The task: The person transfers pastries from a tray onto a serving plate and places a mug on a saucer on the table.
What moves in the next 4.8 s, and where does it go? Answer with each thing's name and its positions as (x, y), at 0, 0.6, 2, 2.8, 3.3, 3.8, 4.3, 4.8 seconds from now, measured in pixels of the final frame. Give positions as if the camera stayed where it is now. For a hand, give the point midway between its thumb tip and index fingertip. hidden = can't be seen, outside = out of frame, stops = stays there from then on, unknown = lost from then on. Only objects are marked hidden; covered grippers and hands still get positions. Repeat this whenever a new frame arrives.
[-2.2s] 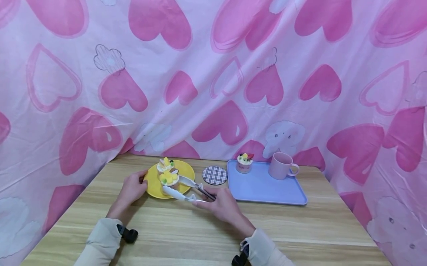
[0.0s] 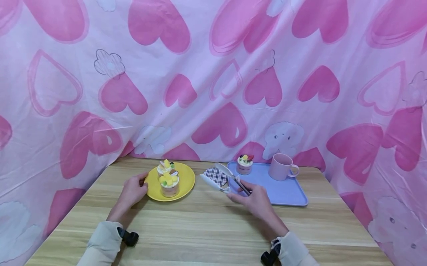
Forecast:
white-tipped metal tongs: (231, 185) (243, 180) (262, 174) (261, 179) (261, 180) (260, 180) (258, 179) (252, 180)
cupcake with strawberry topping: (245, 164) (245, 164) (245, 164) (245, 164) (245, 164) (244, 164) (242, 164) (234, 163)
right hand: (234, 188) (245, 181) (263, 175) (264, 180) (263, 182) (262, 182) (261, 182) (255, 182)

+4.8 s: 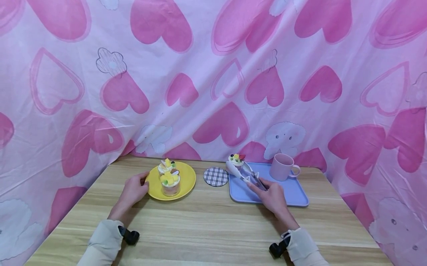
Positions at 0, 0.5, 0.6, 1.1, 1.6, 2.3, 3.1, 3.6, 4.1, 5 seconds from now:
white-tipped metal tongs: (253, 180) (247, 180) (247, 180) (243, 181) (240, 182) (231, 184) (223, 184) (219, 184) (215, 182) (209, 183)
cupcake with strawberry topping: (236, 163) (229, 165) (228, 165) (225, 165) (221, 166) (212, 170) (204, 171) (200, 170) (197, 169) (192, 168)
right hand: (256, 182) (250, 183) (249, 183) (246, 183) (242, 184) (234, 187) (227, 187) (223, 186) (219, 185) (212, 186)

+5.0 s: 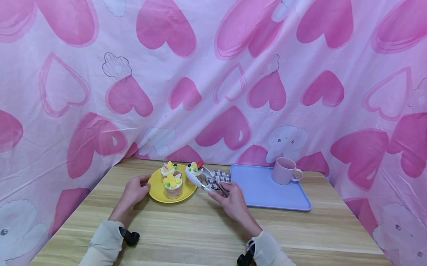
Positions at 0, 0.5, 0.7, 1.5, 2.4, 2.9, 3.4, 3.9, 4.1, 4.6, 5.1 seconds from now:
white-tipped metal tongs: (211, 185) (208, 185) (208, 185) (205, 181) (206, 184) (215, 187) (218, 188) (228, 191) (231, 192) (236, 196) (248, 199)
cupcake with strawberry topping: (194, 171) (191, 174) (191, 174) (189, 173) (184, 175) stops
right hand: (215, 188) (210, 189) (210, 189) (206, 184) (209, 187) (217, 190) (220, 190) (231, 192) (233, 194) (240, 195) (249, 199)

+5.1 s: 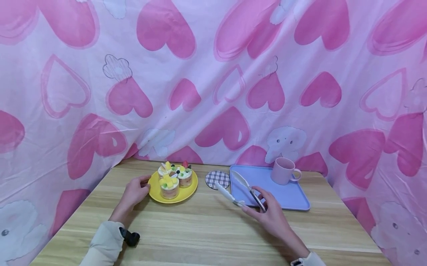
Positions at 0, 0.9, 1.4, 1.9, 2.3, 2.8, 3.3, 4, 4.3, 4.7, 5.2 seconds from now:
white-tipped metal tongs: (248, 199) (274, 206) (284, 209) (285, 214) stops
left hand: (148, 182) (149, 182) (148, 181) (149, 181) (148, 181) (149, 181) (151, 168) (198, 174) (209, 180) (214, 181) (215, 182)
right hand: (249, 199) (276, 205) (286, 209) (287, 214) (288, 215) (288, 214) (288, 204) (292, 178) (295, 173) (289, 175) (288, 176)

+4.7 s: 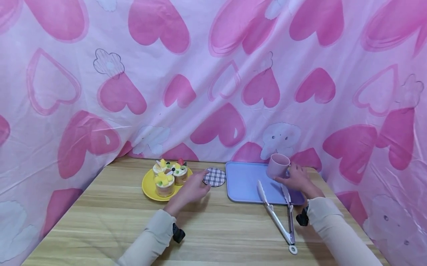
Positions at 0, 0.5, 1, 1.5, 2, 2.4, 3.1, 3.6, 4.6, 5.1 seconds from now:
pink mug: (278, 167) (278, 168) (277, 169) (277, 169) (277, 167) (273, 164) (252, 161) (238, 162) (223, 166) (220, 165)
right hand: (284, 172) (283, 172) (282, 176) (284, 177) (284, 175) (281, 172) (261, 168) (246, 169) (228, 171) (227, 171)

